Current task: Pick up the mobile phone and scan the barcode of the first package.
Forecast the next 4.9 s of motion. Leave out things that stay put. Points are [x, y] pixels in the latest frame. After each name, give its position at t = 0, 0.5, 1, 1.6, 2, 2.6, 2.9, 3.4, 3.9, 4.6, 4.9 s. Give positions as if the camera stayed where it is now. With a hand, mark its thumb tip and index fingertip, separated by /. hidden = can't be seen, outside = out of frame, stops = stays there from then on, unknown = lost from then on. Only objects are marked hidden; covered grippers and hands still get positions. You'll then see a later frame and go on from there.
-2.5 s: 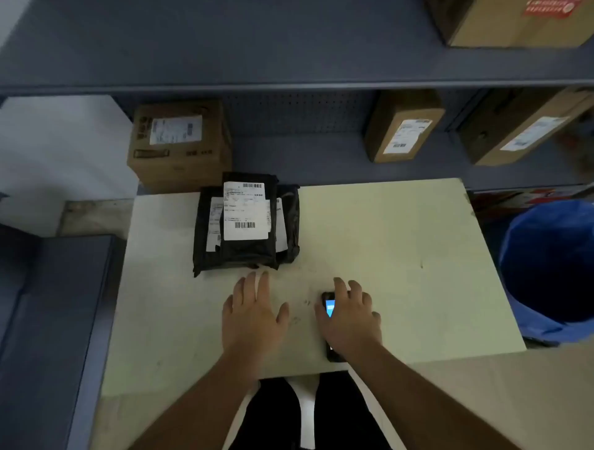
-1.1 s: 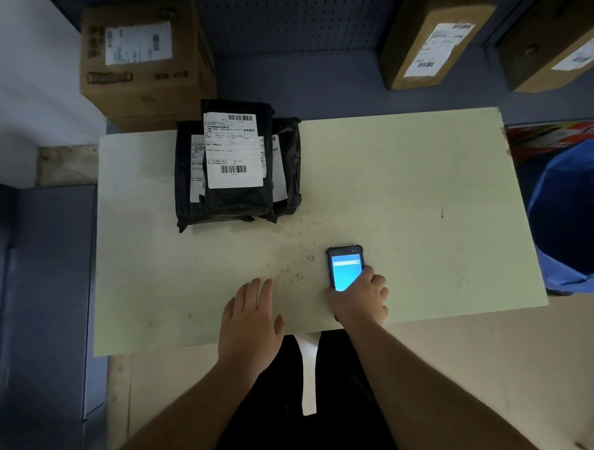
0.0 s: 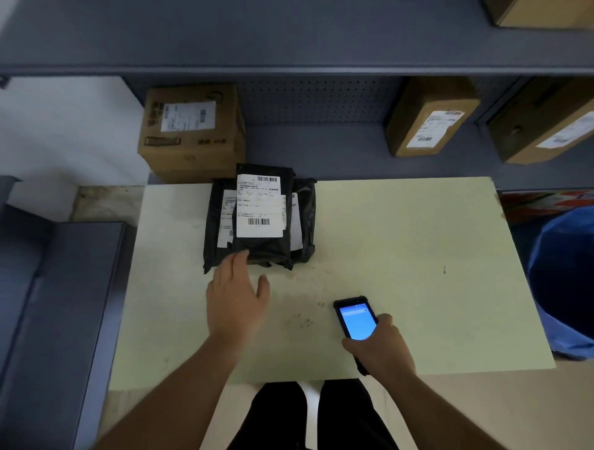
black handheld scanner phone: [361, 332] [355, 322] [363, 320] [371, 318] [371, 316] [376, 315] [365, 311] [361, 312] [361, 315] [430, 303] [457, 303]
black plastic package with white label: [263, 214] [263, 214] [264, 212] [267, 211] [276, 213] [296, 227] [306, 236] [303, 239] [303, 241] [351, 238] [365, 240]
left hand: [262, 277]/[244, 254] [274, 240]/[230, 228] [284, 241]/[234, 230] [280, 242]/[240, 228] [279, 246]/[272, 239] [305, 274]/[283, 254] [306, 286]/[285, 258] [306, 287]/[282, 261] [305, 290]/[283, 266] [358, 279]/[342, 265] [368, 276]/[356, 270]
right hand: [347, 344]/[372, 329] [341, 337]/[365, 316] [346, 334]/[371, 314] [354, 332]/[378, 311] [355, 329]/[380, 307] [361, 332]/[382, 309] [349, 326]/[369, 304] [342, 324]/[364, 310] [343, 328]/[363, 312] [410, 313]/[427, 302] [435, 311]/[453, 303]

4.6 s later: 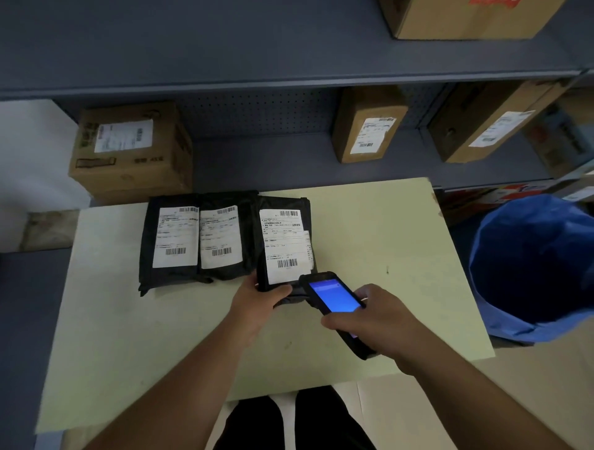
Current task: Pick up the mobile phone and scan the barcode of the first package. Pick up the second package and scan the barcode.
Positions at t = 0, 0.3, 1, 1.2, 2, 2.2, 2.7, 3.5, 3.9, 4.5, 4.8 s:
black handheld scanner phone: [342, 308] [369, 306] [408, 293] [418, 292] [422, 292] [399, 289] [332, 294] [239, 299] [227, 305] [242, 308] [243, 306]
black plastic package with white label: [285, 248] [303, 248] [342, 227] [356, 221] [377, 217] stops
black plastic package with white label: [173, 241] [173, 241] [173, 241] [173, 241] [173, 241] [173, 241] [173, 241] [177, 240] [180, 241] [185, 242] [186, 239]
left hand: [292, 289]/[281, 276] [307, 284]/[298, 279] [350, 253]/[328, 248] [362, 245]/[341, 237] [375, 244]/[347, 239] [356, 244]/[327, 237] [288, 241]/[265, 237] [165, 258]/[140, 255] [173, 262]/[144, 265] [194, 263]/[162, 266] [197, 264]/[161, 263]
right hand: [324, 320]/[346, 306] [352, 315]/[373, 305] [395, 300]/[410, 293] [405, 296]/[419, 290] [411, 295]/[424, 286] [388, 295]/[403, 286] [316, 306]/[335, 293] [219, 316]/[245, 297] [208, 320]/[233, 303] [223, 322]/[249, 308] [225, 320]/[251, 304]

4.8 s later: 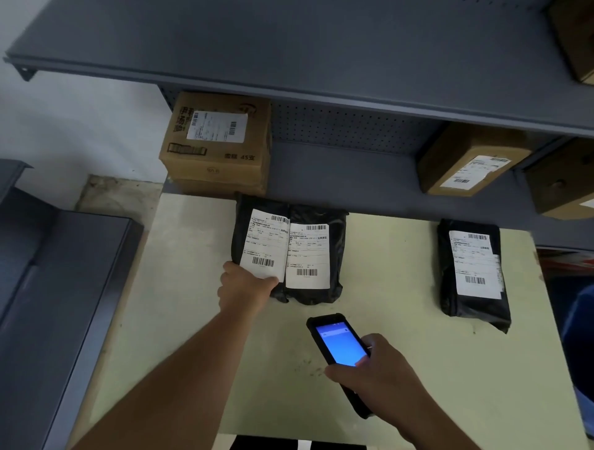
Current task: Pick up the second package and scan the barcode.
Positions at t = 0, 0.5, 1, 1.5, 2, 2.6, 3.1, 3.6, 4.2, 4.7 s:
black handheld scanner phone: [345, 356] [357, 356] [360, 359] [364, 353] [366, 342] [368, 347] [407, 349] [474, 360] [528, 377] [550, 386]
black plastic package with white label: [261, 247] [261, 245] [252, 236] [271, 226] [300, 237] [302, 239] [334, 243] [382, 256] [401, 260] [423, 260]
left hand: [276, 281]/[237, 270] [258, 280]/[232, 272] [252, 276]/[243, 271] [271, 285]/[249, 262] [296, 297]/[272, 271] [298, 298]/[274, 274] [337, 299]/[314, 278] [391, 300]/[368, 287] [405, 297]/[385, 283] [425, 295]/[410, 283]
right hand: [328, 371]/[352, 354] [340, 371]/[364, 352] [342, 375]/[368, 355] [344, 371]/[370, 352] [345, 354]/[370, 342] [347, 362]/[369, 344] [389, 362]/[407, 347] [457, 367]/[471, 359] [516, 379]/[527, 374] [540, 387]/[549, 386]

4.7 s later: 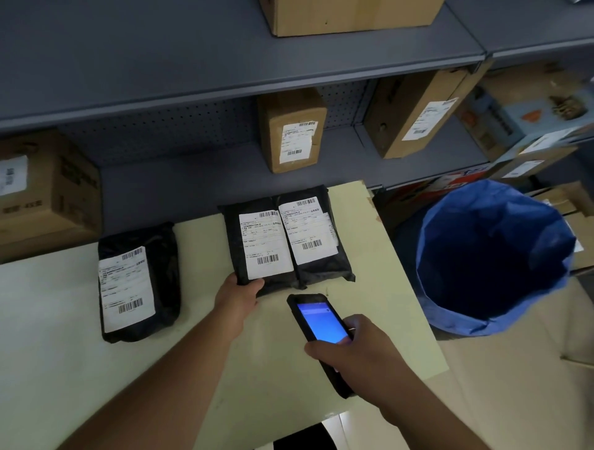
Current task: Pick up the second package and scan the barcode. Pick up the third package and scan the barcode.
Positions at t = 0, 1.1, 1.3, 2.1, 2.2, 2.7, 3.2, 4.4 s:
black handheld scanner phone: [328, 337] [229, 359] [204, 366] [184, 363] [187, 362] [206, 360] [209, 364] [164, 387]
black plastic package with white label: [260, 245] [248, 251] stops
black plastic package with white label: [137, 283] [137, 283] [137, 283] [131, 284] [132, 283] [137, 280] [137, 284] [132, 300]
left hand: [262, 280]/[253, 272] [176, 293]/[159, 283] [130, 304]/[115, 294] [136, 307]/[116, 312] [148, 306]/[115, 313] [163, 308]/[119, 317] [145, 315]/[129, 312] [145, 348]/[126, 331]
right hand: [311, 344]/[335, 335] [205, 376]/[239, 354] [178, 388]/[214, 361] [160, 380]/[195, 356] [166, 379]/[198, 355] [185, 375]/[216, 355] [189, 378]/[219, 356] [133, 414]/[179, 383]

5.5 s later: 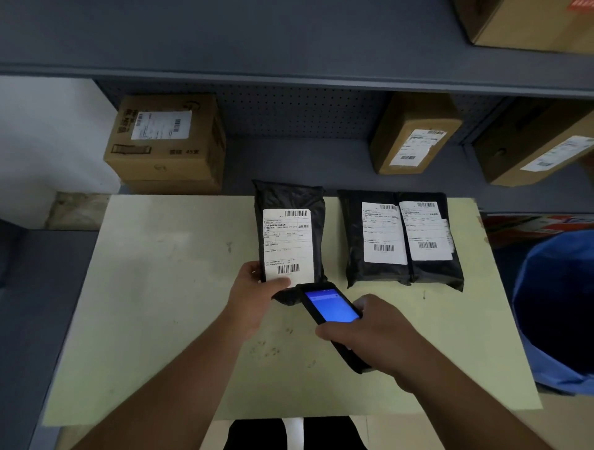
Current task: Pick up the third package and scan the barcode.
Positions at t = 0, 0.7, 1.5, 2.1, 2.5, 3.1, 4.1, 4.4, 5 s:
black handheld scanner phone: [339, 319] [452, 320] [513, 334] [479, 336] [430, 332] [345, 330] [304, 356] [302, 362] [301, 364]
black plastic package with white label: [291, 241] [374, 229] [421, 233] [417, 235] stops
left hand: [287, 284]/[272, 266] [379, 264]/[366, 253] [423, 262]/[417, 253] [406, 262]/[376, 248] [359, 264]/[334, 253] [289, 275]/[268, 266] [268, 338]/[253, 318] [260, 351]/[247, 331] [253, 361]/[242, 339]
right hand: [318, 330]/[343, 321] [424, 325]/[443, 322] [479, 338]/[499, 336] [453, 340]/[470, 336] [405, 339]/[426, 332] [324, 340]/[351, 327] [288, 361]/[318, 356] [287, 367]/[316, 359] [283, 367]/[321, 354]

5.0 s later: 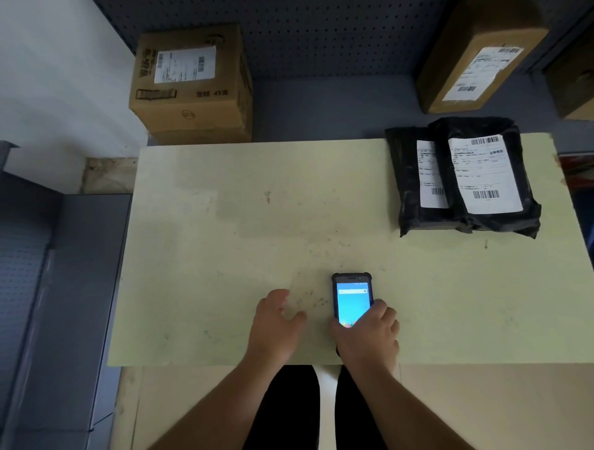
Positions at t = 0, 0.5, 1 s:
left hand: [301, 311]/[287, 290] [296, 304]/[284, 283] [309, 275]/[297, 257]
right hand: [333, 317]/[371, 305] [338, 301]/[376, 290] [363, 252]/[376, 240]

